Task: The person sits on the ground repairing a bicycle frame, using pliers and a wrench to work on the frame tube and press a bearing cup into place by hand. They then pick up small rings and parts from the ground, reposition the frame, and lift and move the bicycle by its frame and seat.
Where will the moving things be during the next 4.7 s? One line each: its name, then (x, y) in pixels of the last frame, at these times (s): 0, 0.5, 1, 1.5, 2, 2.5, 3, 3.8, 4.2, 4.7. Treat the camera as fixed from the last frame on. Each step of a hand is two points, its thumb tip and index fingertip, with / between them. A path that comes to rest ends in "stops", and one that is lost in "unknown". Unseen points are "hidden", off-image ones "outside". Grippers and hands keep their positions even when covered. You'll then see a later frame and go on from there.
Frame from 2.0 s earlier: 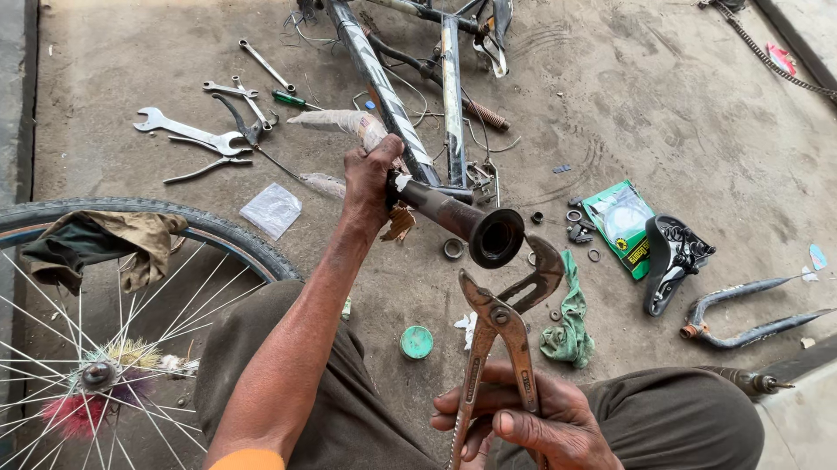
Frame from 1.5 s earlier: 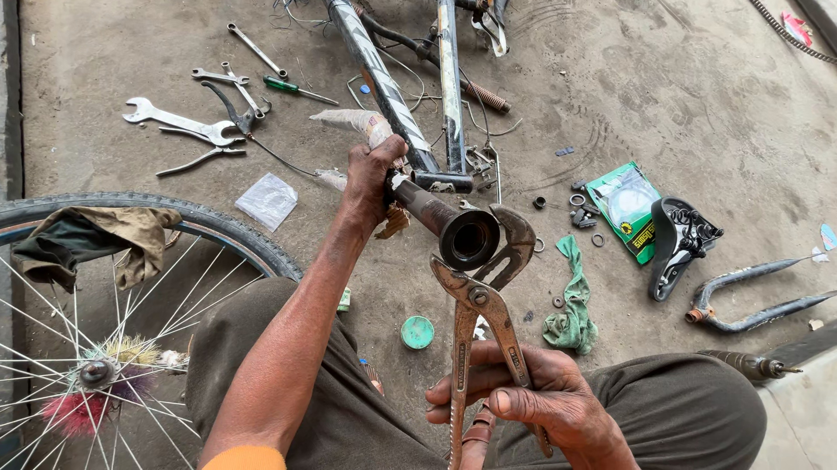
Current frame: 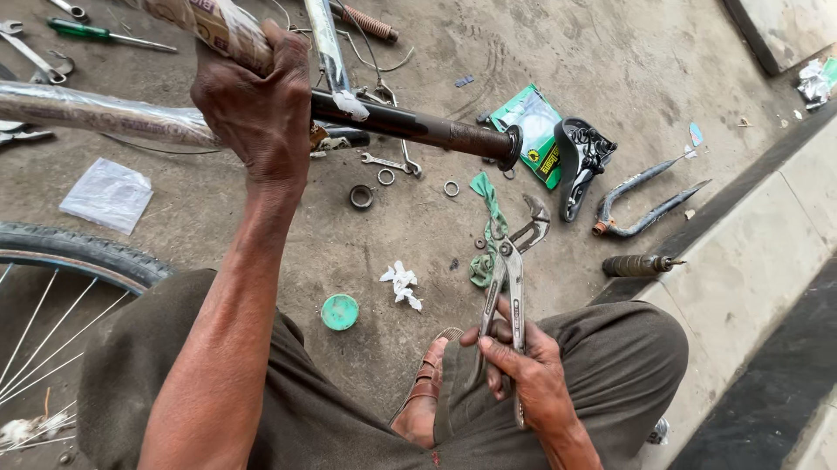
bicycle fork with plastic-wrapped legs: (314, 107) (324, 112) (324, 117) (322, 122) (297, 132) (300, 131) (233, 97) (158, 84) (106, 63) (159, 68)
tongue-and-groove pliers: (507, 277) (519, 219) (508, 213) (504, 223) (498, 248) (448, 296) (425, 258) (422, 295) (424, 281) (426, 276)
black threaded bearing cup: (511, 146) (518, 151) (513, 155) (510, 164) (498, 193) (442, 234) (427, 209) (413, 245) (432, 221) (425, 216)
left hand: (277, 30)/(259, 43) (290, 39)/(271, 50) (289, 50)/(267, 53) (291, 59)/(270, 66) (284, 62)/(270, 94) (248, 54)/(207, 45) (175, 76)/(177, 81) (104, 25)/(128, 28) outside outside
right hand: (489, 341)/(491, 296) (489, 289)/(508, 231) (483, 292)/(498, 230) (487, 286)/(495, 241) (479, 308)/(478, 274) (442, 349)/(418, 347) (396, 308)/(399, 293) (401, 331)/(401, 305) (402, 343)/(385, 328) (402, 320)/(403, 300)

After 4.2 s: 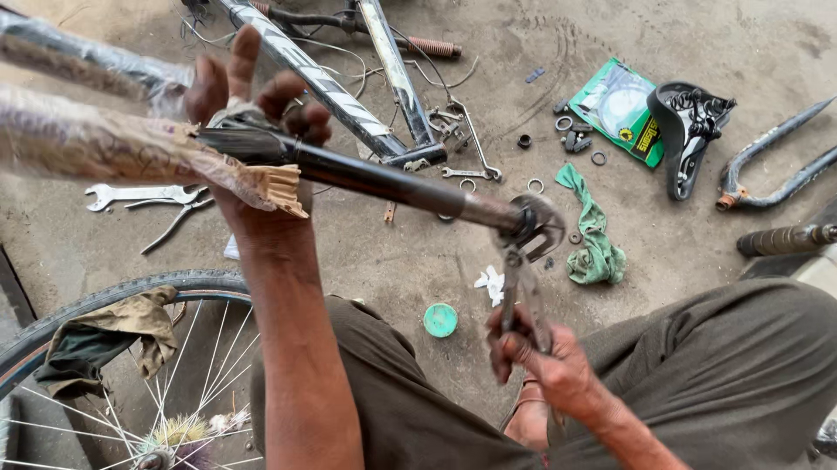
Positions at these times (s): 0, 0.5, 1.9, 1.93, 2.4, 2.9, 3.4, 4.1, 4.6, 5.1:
bicycle fork with plastic-wrapped legs: (249, 144) (280, 136) (292, 127) (295, 130) (335, 147) (331, 119) (334, 112) (288, 143) (316, 155) (296, 123)
tongue-and-groove pliers: (521, 281) (523, 276) (520, 319) (518, 322) (532, 305) (536, 326) (520, 328) (541, 284) (534, 297) (509, 310)
black threaded bearing cup: (521, 221) (514, 217) (494, 278) (486, 286) (492, 273) (529, 262) (496, 287) (502, 255) (499, 261) (481, 273)
left hand: (192, 104)/(251, 45) (162, 123)/(167, 103) (211, 92)/(259, 72) (211, 104)/(259, 83) (254, 93)/(255, 90) (231, 78)/(274, 100) (283, 100)/(295, 108) (205, 143)/(266, 98) (255, 98)/(270, 112) (260, 97)/(283, 82)
right hand: (508, 343)/(488, 330) (504, 321)/(503, 302) (523, 372)/(519, 340) (529, 367)/(525, 335) (581, 342)/(570, 304) (547, 412)/(515, 410) (518, 380)/(514, 362) (577, 310)/(564, 282) (562, 335)/(556, 311) (529, 361)/(520, 338)

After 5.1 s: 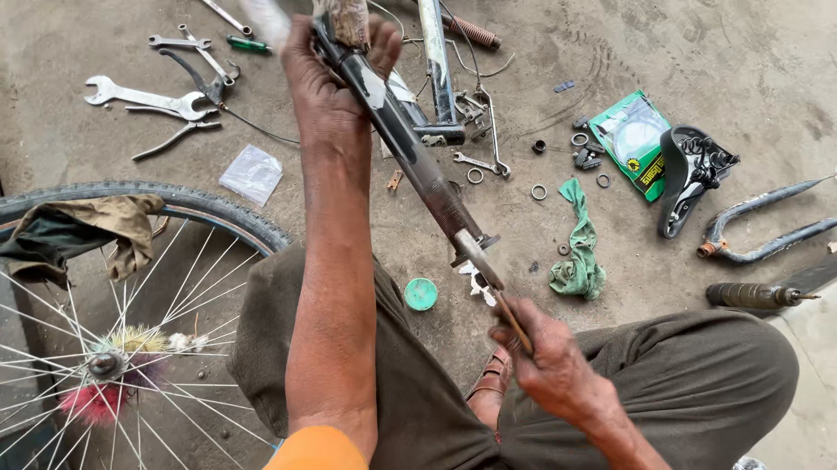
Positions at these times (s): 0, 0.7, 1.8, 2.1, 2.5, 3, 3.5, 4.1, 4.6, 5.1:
bicycle fork with plastic-wrapped legs: (340, 55) (323, 75) (376, 62) (363, 43) (294, 47) (356, 76) (329, 41) (309, 30) (294, 68) (310, 65)
tongue-and-groove pliers: (493, 290) (498, 272) (511, 288) (509, 293) (505, 285) (523, 293) (501, 277) (501, 258) (493, 256) (496, 269)
black threaded bearing cup: (475, 249) (483, 231) (495, 241) (503, 261) (496, 234) (514, 241) (499, 218) (511, 195) (486, 198) (486, 218)
left hand: (313, 18)/(338, 10) (243, 30)/(284, 6) (338, 23)/(349, 25) (328, 1)/(342, 4) outside outside (278, 6)/(282, 3) (222, 2)/outside (221, 22)/(220, 6) outside/(247, 9)
right hand: (500, 339)/(496, 317) (507, 313)/(510, 288) (509, 335)/(508, 314) (493, 350)/(487, 331) (489, 334)/(483, 315) (511, 345)/(508, 328) (500, 341)/(487, 333) (511, 324)/(483, 325) (504, 324)/(480, 308) (500, 335)/(473, 314)

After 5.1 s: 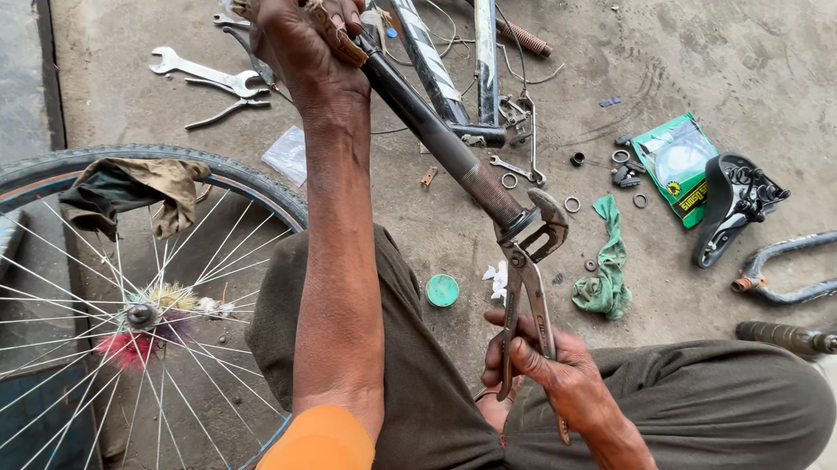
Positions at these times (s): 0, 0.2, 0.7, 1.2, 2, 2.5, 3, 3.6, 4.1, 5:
bicycle fork with plastic-wrapped legs: (366, 57) (371, 70) (383, 84) (392, 91) (395, 50) (426, 83) (435, 102) (435, 121) (439, 133) (441, 119)
tongue-and-groove pliers: (526, 277) (535, 278) (547, 273) (545, 283) hidden hidden (477, 275) stops
black threaded bearing cup: (518, 226) (530, 213) (517, 229) (520, 234) (535, 217) (544, 207) (573, 158) (570, 167) (584, 201) (607, 200)
left hand: outside outside/(317, 8) outside/(338, 16) (349, 4)/(351, 30) (365, 6)/outside (401, 22)/(400, 26) (408, 40)/(407, 55) (417, 65)/(414, 79) (428, 73)/(428, 85) (412, 43)/(406, 42)
right hand: (518, 344)/(492, 320) (528, 342)/(510, 303) (543, 335)/(535, 312) (541, 340)/(533, 317) unknown

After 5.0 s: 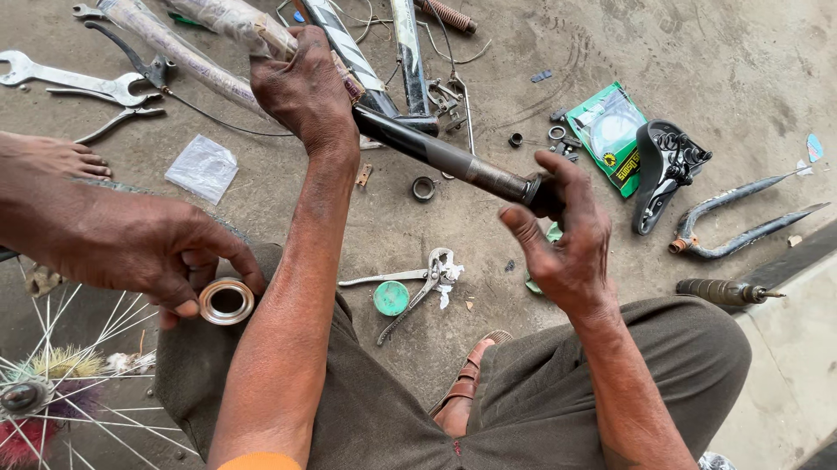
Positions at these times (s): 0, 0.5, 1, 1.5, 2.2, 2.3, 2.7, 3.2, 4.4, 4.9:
bicycle fork with plastic-wrapped legs: (358, 117) (356, 120) (341, 119) (335, 121) (389, 127) (391, 127) (398, 127) (389, 133) (380, 130) (372, 131)
black threaded bearing cup: (541, 196) (538, 198) (527, 202) (519, 207) (553, 195) (555, 191) (552, 188) (545, 197) (545, 187) (531, 205)
left hand: (309, 31)/(302, 31) (308, 39)/(305, 39) (298, 43)/(294, 35) (295, 43)/(292, 46) (346, 53)/(350, 64) (349, 53)/(354, 65) (356, 56)/(361, 72) (353, 64)/(356, 78) (340, 56)/(346, 75) (333, 58)/(342, 76)
right hand: (503, 212)/(540, 160) (501, 213)/(527, 171) (505, 214)/(518, 177) (490, 217)/(512, 186) (523, 200)/(547, 176) (529, 194)/(544, 175) (524, 200)/(543, 172) (512, 213)/(539, 163) (525, 200)/(546, 166) (498, 226)/(520, 174)

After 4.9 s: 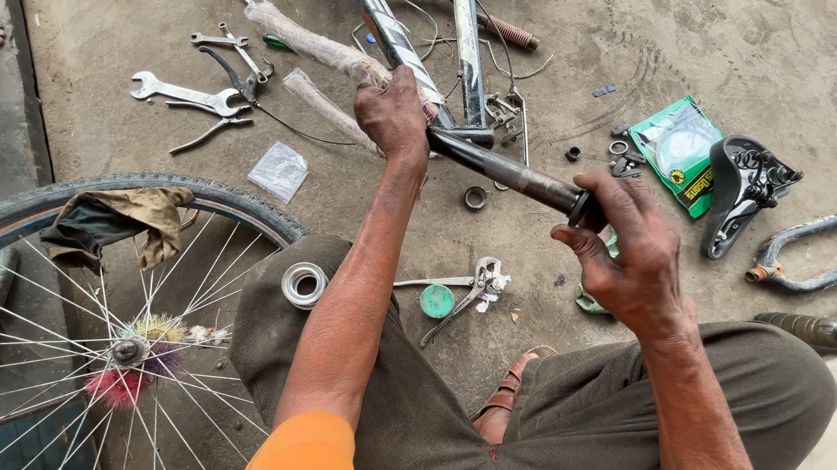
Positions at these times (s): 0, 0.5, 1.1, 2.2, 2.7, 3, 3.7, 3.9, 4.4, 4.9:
bicycle fork with plastic-wrapped legs: (432, 138) (430, 138) (430, 136) (458, 140) (461, 147) (473, 138) (455, 121) (447, 117) (449, 119) (439, 114)
black threaded bearing cup: (587, 210) (593, 202) (598, 197) (676, 201) (660, 228) (660, 236) (656, 198) (649, 189) (671, 173) (670, 150)
left hand: (401, 71)/(407, 88) (400, 73)/(406, 92) (397, 68)/(400, 89) (450, 80)/(443, 90) (457, 88)/(446, 93) (465, 75)/(439, 67) (441, 53)/(404, 38) (439, 49)/(412, 42) (436, 57)/(415, 51) (426, 59)/(405, 59)
right hand: (552, 231)/(576, 178) (562, 213)/(585, 188) (574, 210)/(590, 183) (644, 202)/(668, 180) (614, 245)/(639, 206) (626, 278)/(639, 242) (635, 240)/(657, 220) (638, 177)/(683, 172) (620, 224)/(645, 157) (646, 166)/(658, 136)

